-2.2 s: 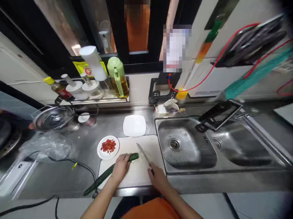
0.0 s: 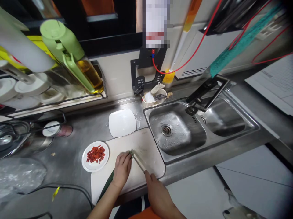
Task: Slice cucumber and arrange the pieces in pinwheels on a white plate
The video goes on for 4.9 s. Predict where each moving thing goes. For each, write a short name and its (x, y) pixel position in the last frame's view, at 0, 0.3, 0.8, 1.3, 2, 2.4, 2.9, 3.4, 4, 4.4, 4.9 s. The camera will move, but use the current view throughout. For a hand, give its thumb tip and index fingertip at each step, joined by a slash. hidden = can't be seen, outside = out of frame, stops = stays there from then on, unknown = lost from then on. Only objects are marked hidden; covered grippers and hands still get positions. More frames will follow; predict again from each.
kitchen knife: (142, 167) (142, 167) (141, 165) (137, 155) (142, 161) (142, 167) (141, 164) (136, 155) (142, 164) (142, 167) (142, 167)
right hand: (157, 189)/(145, 171) (157, 186)/(145, 172) (155, 182)/(144, 171) (146, 168)/(139, 163) (154, 176)/(145, 168) (157, 184)/(145, 173) (154, 178)/(144, 171) (145, 167)/(138, 163) (155, 179)/(145, 171) (156, 184)/(145, 175) (156, 185)/(145, 174)

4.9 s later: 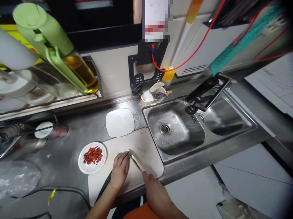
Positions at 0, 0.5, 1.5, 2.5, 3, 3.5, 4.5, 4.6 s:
kitchen knife: (141, 168) (140, 167) (133, 155) (139, 166) (138, 165) (134, 156) (139, 166) (139, 166)
right hand: (154, 186)/(144, 176) (154, 184)/(143, 174) (142, 166)/(136, 163) (153, 182)/(143, 173) (151, 179)/(142, 173) (144, 168)/(137, 164) (151, 180)/(143, 173) (152, 180)/(143, 174)

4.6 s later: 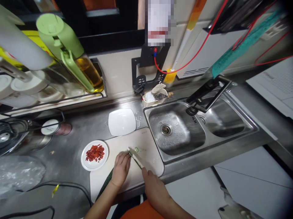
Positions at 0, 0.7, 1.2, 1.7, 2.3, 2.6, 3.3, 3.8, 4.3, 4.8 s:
kitchen knife: (140, 164) (137, 161) (134, 154) (139, 160) (139, 164) (139, 164) (136, 160) (134, 154) (138, 162) (138, 164)
right hand: (152, 178)/(143, 172) (147, 172)/(141, 168) (141, 164)/(136, 161) (150, 173)/(143, 166) (151, 179)/(142, 172) (151, 178)/(142, 172) (146, 171)/(139, 168) (143, 165)/(137, 160) (149, 175)/(142, 170) (150, 178)/(142, 173)

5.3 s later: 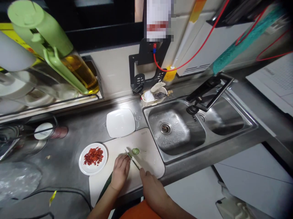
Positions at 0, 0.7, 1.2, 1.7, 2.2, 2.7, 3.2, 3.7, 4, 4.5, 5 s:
long green cucumber: (108, 181) (109, 180) (108, 182) (108, 182) (108, 182) (108, 181) (108, 181) (103, 187) (97, 191) stops
kitchen knife: (138, 165) (133, 157) (138, 163) (138, 167) (138, 166) (135, 161) (133, 155) (137, 158) (142, 157) (147, 157) (148, 156)
left hand: (128, 161)/(131, 157) (128, 162)/(131, 157) (129, 161)/(131, 157) (128, 162)/(130, 158) (128, 162)/(130, 158) (128, 161)/(131, 157) (129, 162)/(130, 157) (117, 172)/(122, 160) (111, 172)/(114, 160) (131, 167)/(131, 159) (141, 156)/(142, 152)
right hand: (150, 179)/(141, 174) (141, 166)/(136, 164) (149, 177)/(142, 171) (151, 182)/(142, 174) (149, 180)/(141, 174) (145, 172)/(138, 169) (141, 168)/(135, 161) (148, 167)/(142, 163) (151, 164)/(145, 159) (152, 161)/(149, 160) (152, 160)/(149, 159)

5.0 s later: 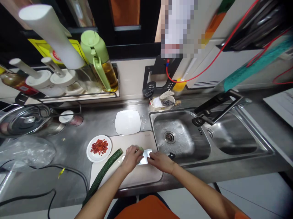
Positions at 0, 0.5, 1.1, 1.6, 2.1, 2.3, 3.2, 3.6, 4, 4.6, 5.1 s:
long green cucumber: (99, 177) (99, 177) (99, 177) (98, 179) (92, 182) (84, 187) (84, 189) stops
kitchen knife: (148, 157) (150, 159) (150, 160) (149, 165) (148, 170) (148, 170) (154, 173) (153, 174) (152, 170) (143, 174) (142, 175)
round cucumber slice: hidden hidden hidden hidden hidden hidden hidden (134, 149) (132, 160) stops
left hand: (142, 156)/(143, 152) (141, 160)/(139, 156) (139, 155)/(137, 150) (121, 160)/(118, 156) (105, 171)/(106, 165) (99, 175)/(100, 169) (128, 154)/(129, 147) (134, 148)/(135, 148) (129, 158)/(130, 159) (129, 162)/(131, 157) (129, 162)/(131, 157)

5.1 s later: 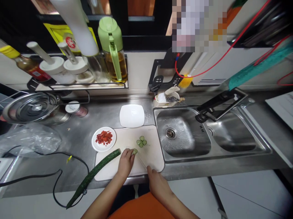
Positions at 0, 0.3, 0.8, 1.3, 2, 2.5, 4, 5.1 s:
long green cucumber: (90, 176) (90, 176) (90, 176) (90, 176) (89, 177) (82, 181) (83, 171) (83, 171)
kitchen knife: (146, 165) (145, 165) (146, 168) (149, 170) (149, 167) (147, 163) (154, 164) (147, 164)
round cucumber slice: (135, 151) (135, 151) (135, 151) (135, 149) (123, 142) stops
round cucumber slice: hidden hidden hidden hidden hidden hidden (140, 144) (132, 151)
left hand: (133, 153)/(135, 149) (133, 153)/(135, 149) (133, 153)/(135, 149) (132, 149)/(133, 151) (117, 147)/(116, 144) (90, 162)/(85, 158) (139, 147)/(140, 147) (130, 149)/(135, 150)
right hand: (156, 179)/(147, 167) (155, 179)/(147, 168) (156, 180)/(148, 168) (161, 184)/(152, 175) (161, 181)/(152, 173) (159, 176)/(150, 170) (166, 177)/(158, 170) (157, 176)/(150, 170)

